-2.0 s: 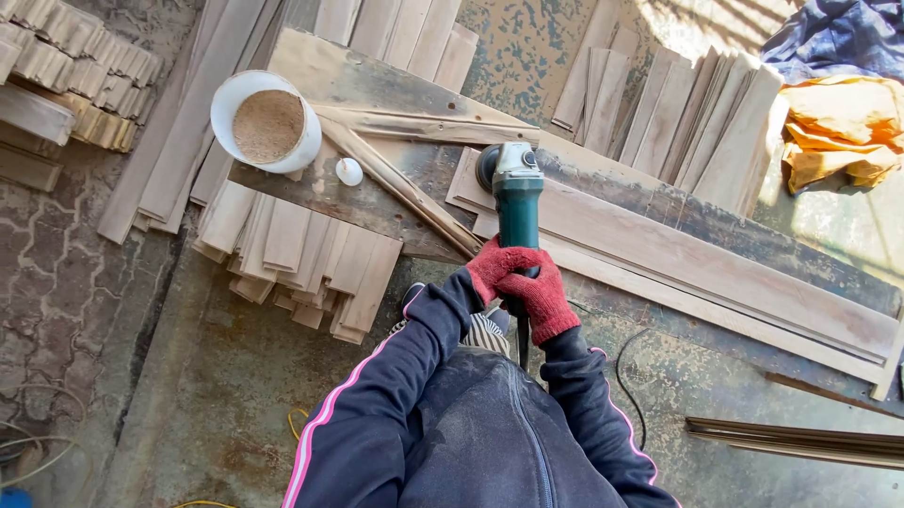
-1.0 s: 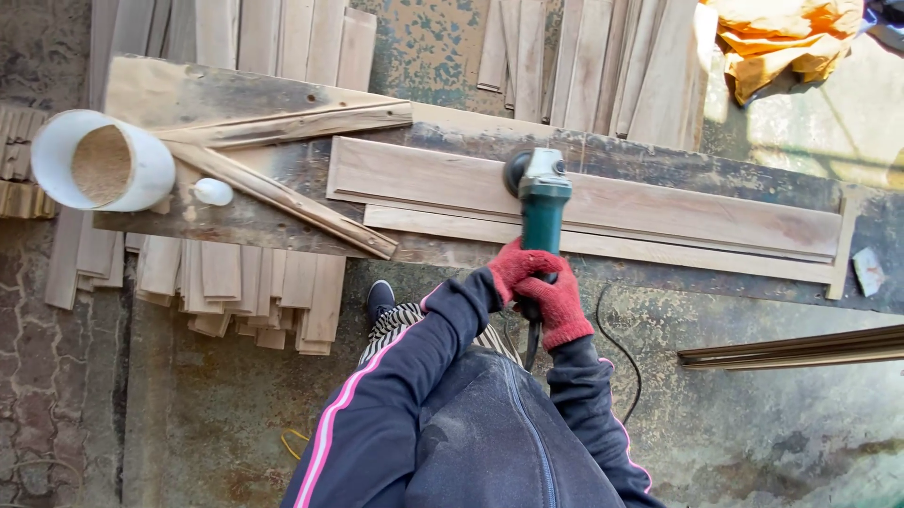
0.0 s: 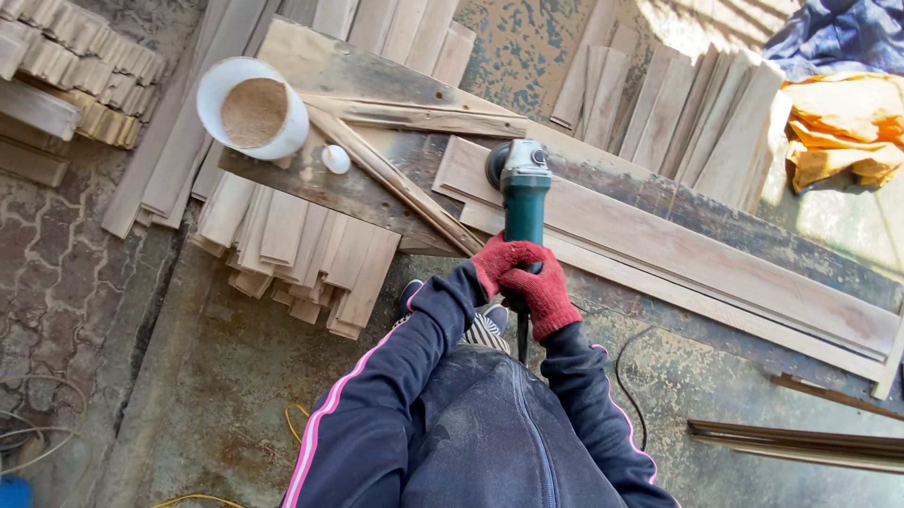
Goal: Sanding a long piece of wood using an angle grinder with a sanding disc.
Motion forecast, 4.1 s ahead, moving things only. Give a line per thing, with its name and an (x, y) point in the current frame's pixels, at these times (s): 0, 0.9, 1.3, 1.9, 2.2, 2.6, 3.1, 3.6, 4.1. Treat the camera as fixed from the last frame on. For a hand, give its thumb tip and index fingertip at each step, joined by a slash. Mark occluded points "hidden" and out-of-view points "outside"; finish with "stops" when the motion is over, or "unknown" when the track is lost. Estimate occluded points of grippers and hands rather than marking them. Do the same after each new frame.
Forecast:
teal and silver angle grinder: (524, 206) (556, 239) (512, 203) (619, 248) (668, 277) (623, 260) (486, 216) (537, 246) (646, 293)
left hand: (541, 252)/(529, 235) (568, 289)/(558, 267) (532, 253)/(528, 240) (560, 323)/(609, 286) (664, 324)/(646, 306) (628, 311)/(613, 291) (512, 261)/(498, 245) (557, 276)/(543, 258) (663, 327)/(643, 302)
right hand: (503, 274)/(520, 259) (529, 301)/(551, 287) (496, 277)/(513, 254) (592, 308)/(606, 294) (630, 328)/(642, 319) (592, 316)/(604, 307) (470, 292)/(488, 270) (510, 315)/(533, 298) (603, 346)/(621, 338)

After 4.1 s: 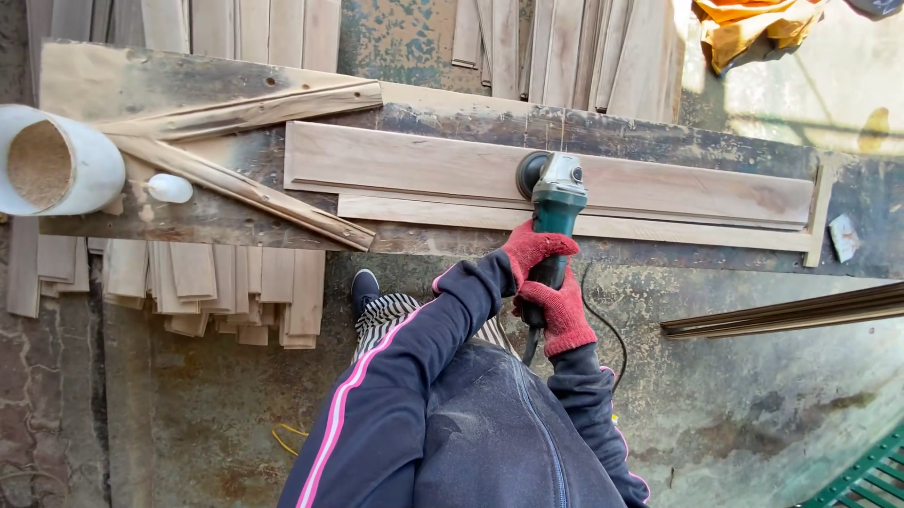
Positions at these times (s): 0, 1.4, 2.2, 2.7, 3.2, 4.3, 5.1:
teal and silver angle grinder: (554, 219) (399, 206) (542, 220) (416, 215) (311, 213) (495, 200) (327, 191)
left hand: (578, 249)/(559, 227) (430, 227)/(419, 215) (564, 247)/(541, 230) (445, 240)/(434, 226) (352, 226)/(343, 217) (521, 224)/(505, 209) (366, 202)/(359, 196)
right hand: (520, 289)/(539, 273) (386, 296)/(410, 257) (507, 289)/(526, 275) (405, 297)/(424, 276) (301, 307)/(329, 262) (474, 274)/(493, 255) (323, 290)/(348, 251)

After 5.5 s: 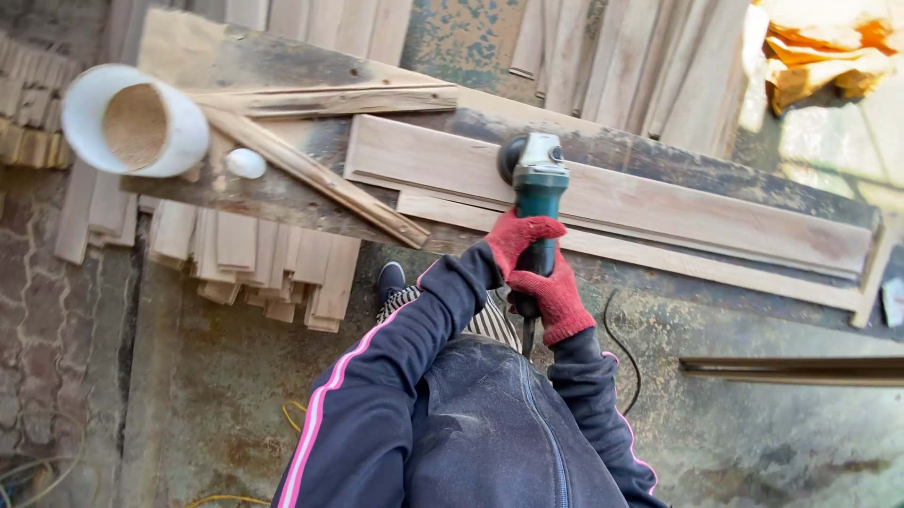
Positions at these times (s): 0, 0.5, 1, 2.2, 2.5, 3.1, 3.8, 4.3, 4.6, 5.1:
teal and silver angle grinder: (537, 200) (525, 199) (589, 213) (393, 172) (437, 178) (600, 224) (440, 192) (532, 215) (585, 230) (558, 219)
left hand: (557, 228)/(546, 211) (550, 227)/(536, 210) (610, 239)/(594, 223) (426, 188)/(419, 182) (465, 194)/(456, 187) (615, 247)/(599, 230) (473, 212)/(462, 204) (551, 240)/(540, 226) (603, 253)/(588, 239) (579, 239)/(562, 229)
right hand: (508, 272)/(530, 256) (498, 275)/(519, 256) (541, 280)/(563, 268) (377, 265)/(403, 240) (416, 263)/(442, 243) (542, 284)/(565, 273) (411, 285)/(439, 250) (499, 286)/(518, 272) (540, 296)/(560, 283) (530, 286)/(547, 275)

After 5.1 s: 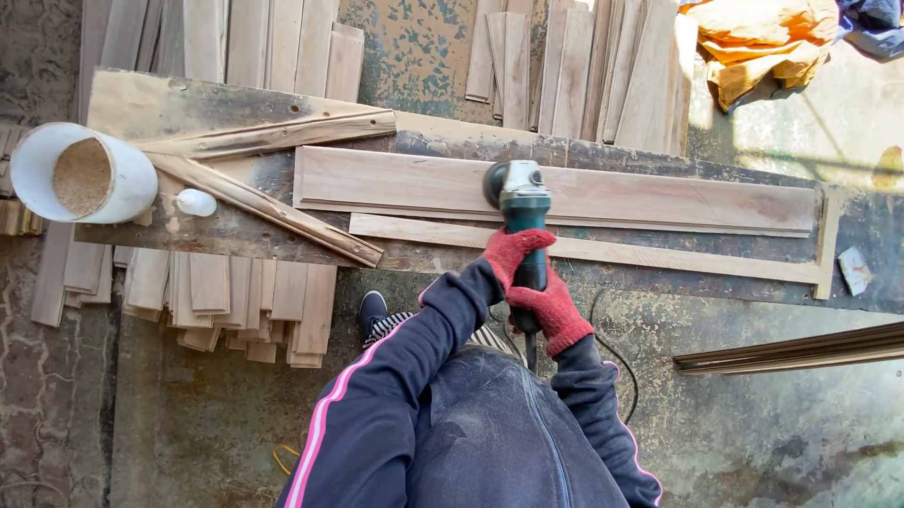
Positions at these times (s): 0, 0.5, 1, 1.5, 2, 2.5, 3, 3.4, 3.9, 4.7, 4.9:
teal and silver angle grinder: (524, 223) (488, 216) (522, 226) (490, 227) (496, 228) (558, 228) (443, 206) (338, 200) (468, 203) (527, 211) (463, 203)
left hand: (548, 239)/(532, 233) (515, 230)/(498, 225) (544, 245)/(529, 236) (516, 248)/(504, 237) (524, 245)/(510, 237) (579, 250)/(562, 237) (467, 218)/(459, 213) (371, 204)/(367, 204) (495, 219)/(485, 211) (554, 228)/(538, 219) (493, 218)/(481, 213)
right hand: (505, 290)/(522, 278) (469, 297)/(490, 277) (494, 299)/(512, 285) (464, 305)/(486, 288) (477, 304)/(497, 287) (518, 294)/(537, 284) (432, 283)/(452, 266) (337, 288)/(358, 261) (457, 279)/(475, 263) (501, 291)/(518, 273) (453, 285)/(469, 266)

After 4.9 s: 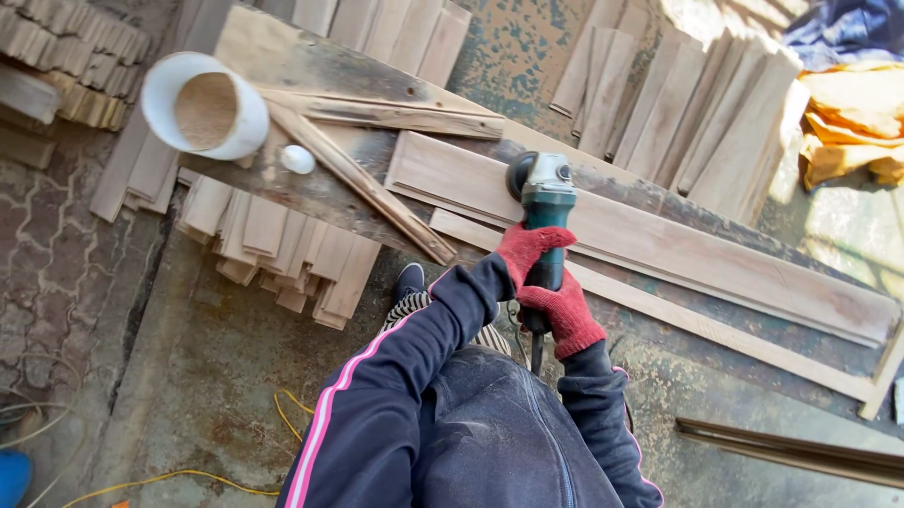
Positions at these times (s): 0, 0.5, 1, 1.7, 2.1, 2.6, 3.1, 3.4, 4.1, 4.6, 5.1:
teal and silver angle grinder: (545, 216) (437, 185) (496, 210) (540, 224) (626, 262) (504, 211) (432, 185) (487, 201) (629, 266) (490, 220) (440, 213)
left hand: (568, 240)/(553, 229) (464, 200)/(454, 193) (520, 231)/(509, 221) (563, 248)/(554, 237) (651, 291)/(630, 273) (531, 230)/(516, 222) (461, 201)/(453, 196) (512, 220)/(502, 211) (653, 293)/(631, 278) (518, 242)/(504, 231) (467, 232)/(458, 225)
right hand: (515, 296)/(534, 280) (425, 272)/(446, 253) (461, 295)/(482, 277) (499, 302)/(522, 286) (563, 321)/(584, 313) (476, 292)/(496, 276) (422, 272)/(441, 256) (462, 283)/(480, 269) (573, 329)/(590, 317) (466, 307)/(485, 289) (420, 306)/(443, 283)

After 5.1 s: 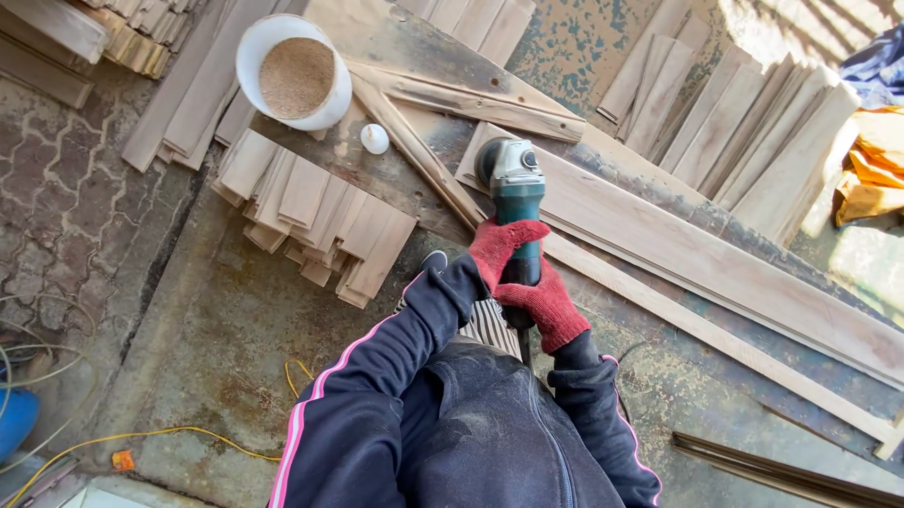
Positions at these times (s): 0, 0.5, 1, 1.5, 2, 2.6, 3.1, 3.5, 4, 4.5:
teal and silver angle grinder: (517, 206) (666, 275) (683, 290) (563, 232) (631, 279) (666, 295) (566, 237) (552, 220) (689, 278) (690, 274)
left hand: (542, 229)/(528, 221) (681, 303)/(660, 283) (698, 321)/(673, 300) (584, 260)/(566, 244) (648, 308)/(629, 289) (685, 325)/(653, 300) (582, 266)/(568, 256) (570, 241)/(551, 238) (694, 300)/(676, 282) (693, 293)/(669, 276)
right hand: (488, 298)/(509, 278) (606, 338)/(626, 326) (623, 346)/(638, 336) (528, 310)/(549, 294) (585, 344)/(605, 333) (613, 357)/(629, 343) (527, 319)/(548, 297) (523, 301)/(539, 267) (656, 340)/(666, 329) (661, 339)/(670, 323)

